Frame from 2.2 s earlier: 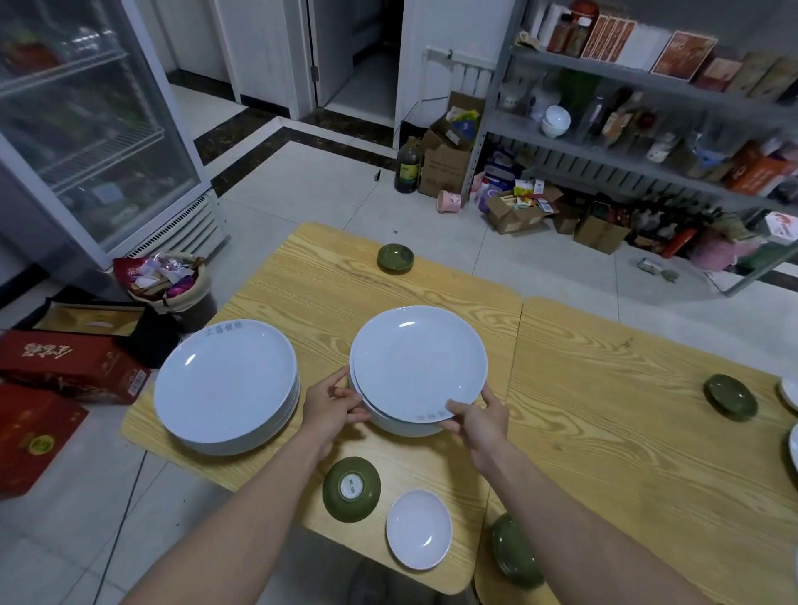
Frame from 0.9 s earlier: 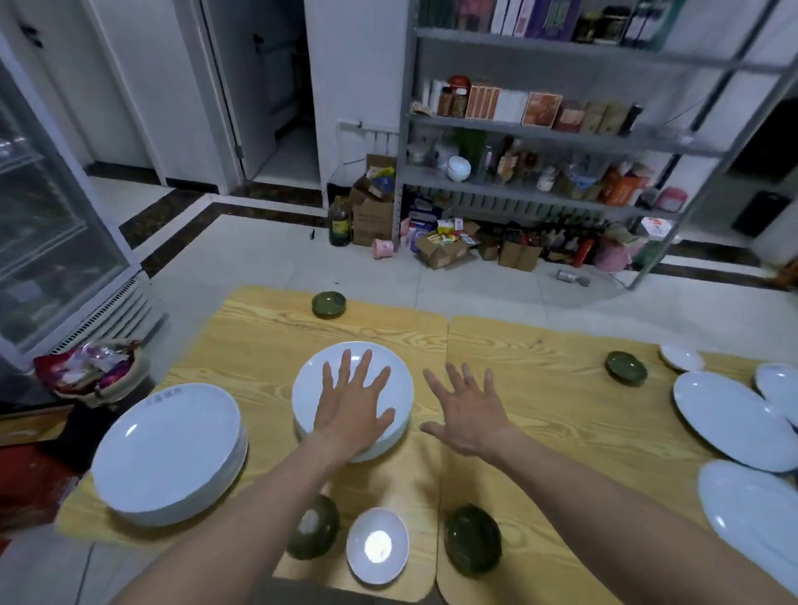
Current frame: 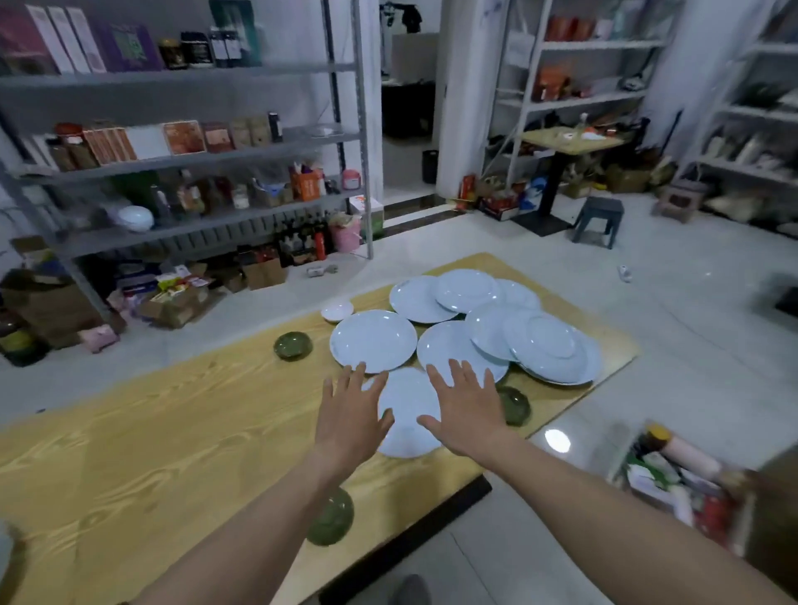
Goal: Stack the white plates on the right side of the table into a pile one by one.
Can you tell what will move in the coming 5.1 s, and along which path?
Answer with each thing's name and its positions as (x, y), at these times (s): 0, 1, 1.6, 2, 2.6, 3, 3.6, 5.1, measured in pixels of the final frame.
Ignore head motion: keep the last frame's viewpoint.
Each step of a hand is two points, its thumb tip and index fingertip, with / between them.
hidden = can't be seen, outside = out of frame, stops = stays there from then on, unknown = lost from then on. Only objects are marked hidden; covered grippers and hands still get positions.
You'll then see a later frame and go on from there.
white plate with gray lettering: (546, 342) (565, 314) (566, 320) (567, 316) (585, 247) (590, 219) (565, 244) (547, 248)
left hand: (391, 405)/(383, 365) (525, 323)/(499, 316) (535, 328)/(503, 331) (534, 323)/(505, 327) (533, 265)/(509, 258) (520, 223)/(518, 233) (512, 281)/(493, 263) (501, 336)/(470, 318)
right hand: (418, 409)/(431, 358) (562, 313)/(574, 310) (567, 328)/(577, 330) (566, 324)/(580, 329) (579, 246)/(582, 259) (594, 219)/(583, 240) (571, 280)/(566, 257) (558, 283)/(564, 265)

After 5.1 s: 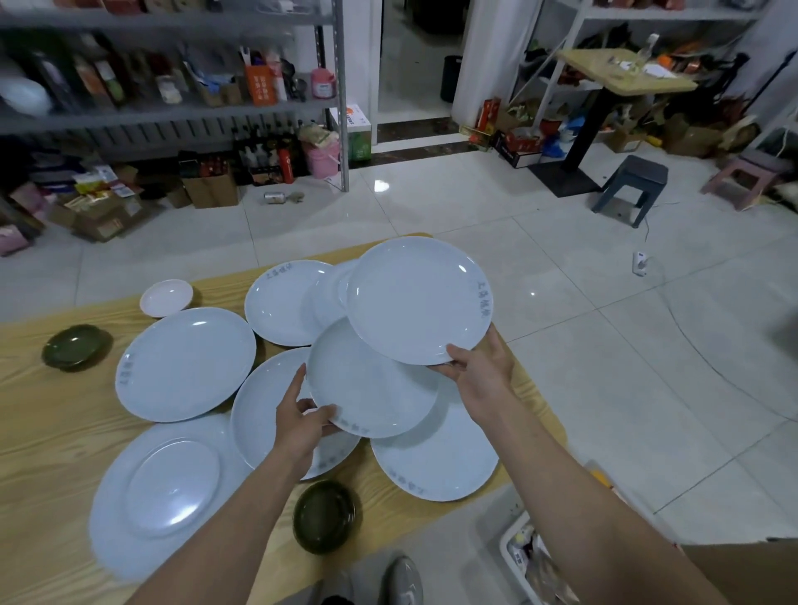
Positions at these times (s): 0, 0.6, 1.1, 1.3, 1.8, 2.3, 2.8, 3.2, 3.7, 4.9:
white plate with gray lettering: (419, 301) (335, 283) (143, 337) outside outside outside outside outside outside outside
white plate with gray lettering: (369, 380) (277, 391) outside outside hidden hidden outside outside outside hidden
left hand: (342, 408)/(311, 365) (267, 435)/(190, 398) outside outside unknown
right hand: (441, 351)/(473, 312) (390, 354)/(420, 297) (162, 509)/(216, 385) outside/(15, 498) outside outside outside outside outside outside

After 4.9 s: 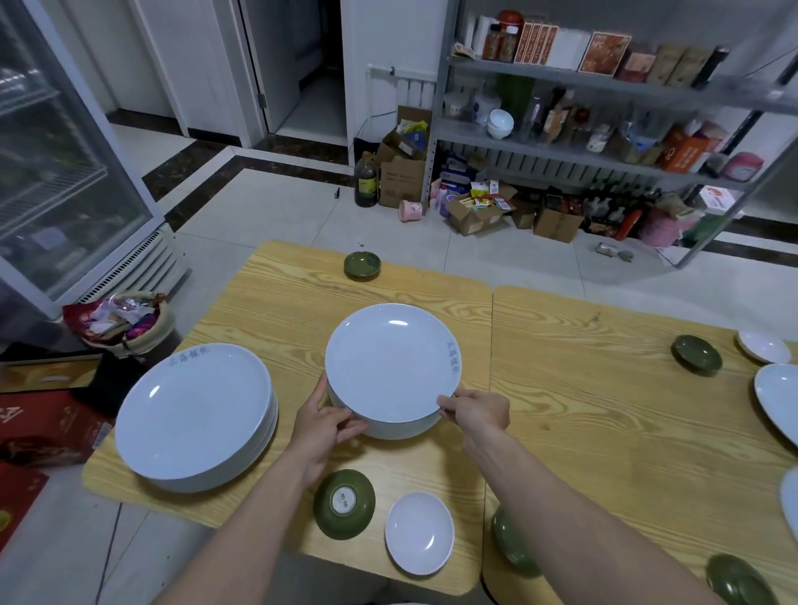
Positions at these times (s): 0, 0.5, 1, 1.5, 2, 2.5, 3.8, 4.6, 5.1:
left hand: (352, 410)/(327, 370) (395, 374)/(390, 337) (563, 403)/(556, 352) outside outside outside outside outside outside
right hand: (437, 406)/(449, 398) (443, 383)/(449, 342) (605, 422)/(626, 361) outside outside outside outside outside outside

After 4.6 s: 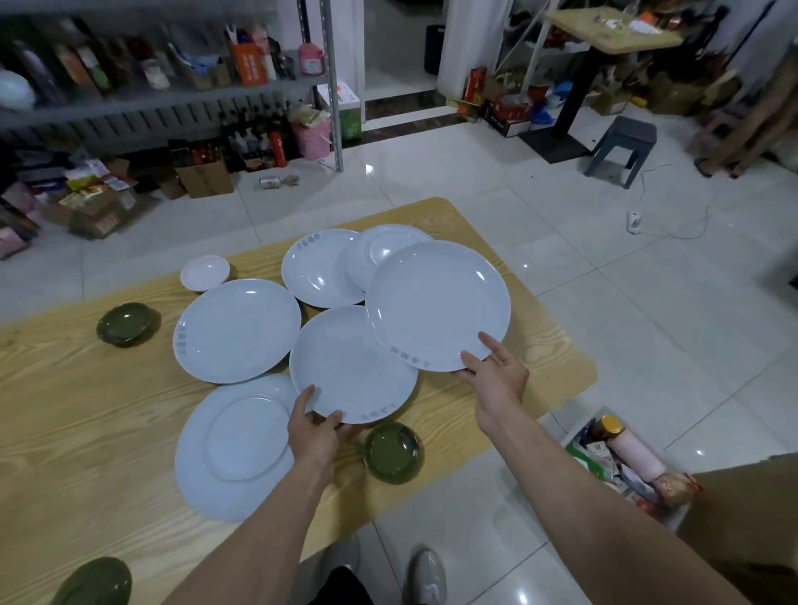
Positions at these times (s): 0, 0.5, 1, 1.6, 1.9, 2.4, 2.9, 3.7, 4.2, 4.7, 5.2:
white plate with gray lettering: (438, 306) (397, 294) (246, 326) outside outside outside outside outside outside outside outside
white plate with gray lettering: (353, 364) (307, 360) (144, 425) outside outside outside outside outside hidden hidden hidden
left hand: (342, 413)/(317, 386) (314, 422)/(268, 391) (159, 521)/(81, 493) outside outside outside outside outside outside outside outside
right hand: (460, 356)/(477, 336) (440, 354)/(451, 324) (304, 415)/(319, 365) outside outside outside outside outside outside outside outside

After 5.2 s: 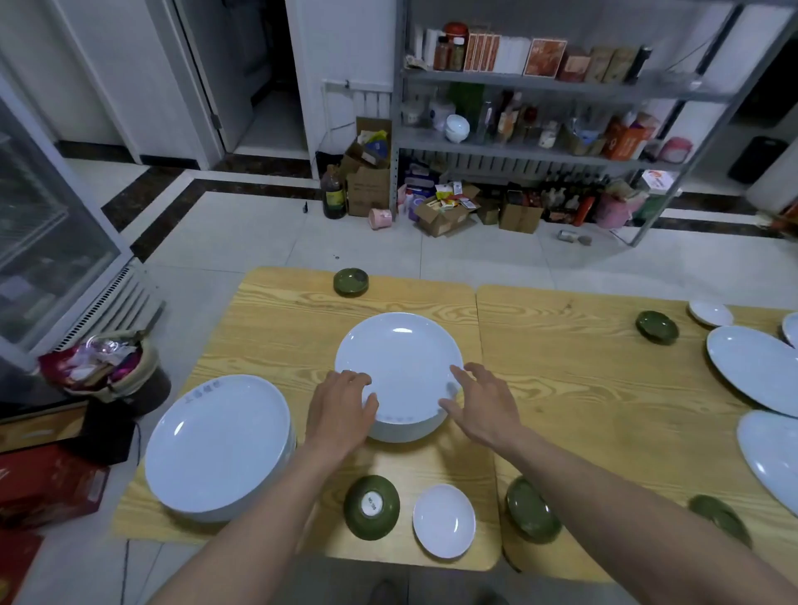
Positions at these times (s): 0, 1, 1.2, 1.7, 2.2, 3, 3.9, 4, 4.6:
left hand: (372, 389)/(369, 378) outside outside outside outside outside outside outside outside
right hand: (443, 393)/(455, 360) outside outside outside outside outside outside outside outside

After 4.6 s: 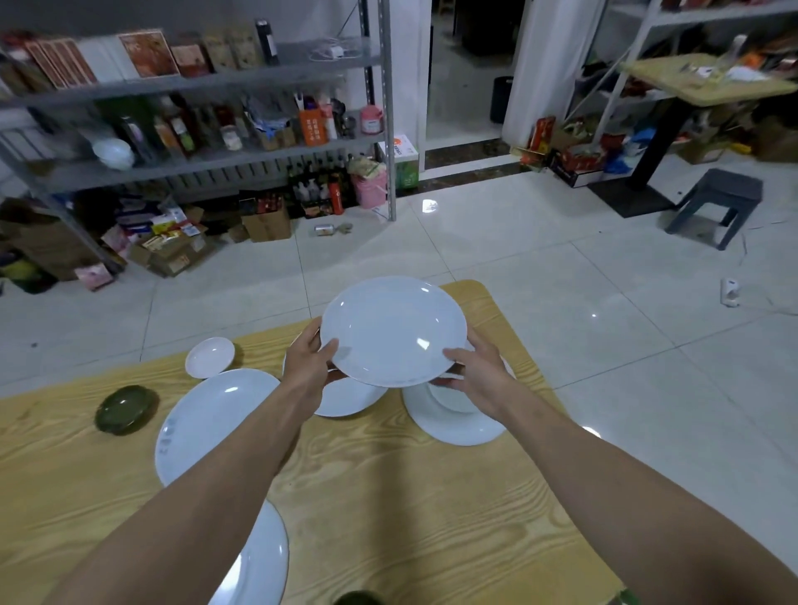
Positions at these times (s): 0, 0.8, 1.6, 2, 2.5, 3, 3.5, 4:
white plate with gray lettering: (394, 331) (408, 322) (399, 323) (381, 305) (308, 306) (79, 449) outside outside
white plate with gray lettering: (345, 390) (345, 390) (329, 365) (315, 352) (216, 354) outside outside outside
left hand: (336, 341)/(335, 317) (334, 391)/(311, 370) (332, 408)/(290, 380) (318, 394)/(270, 365) (241, 414)/(164, 382) outside outside outside
right hand: (442, 350)/(444, 321) (431, 362)/(459, 322) (420, 361)/(449, 323) (409, 348)/(434, 303) (350, 365)/(378, 298) (120, 564)/(187, 435) outside outside

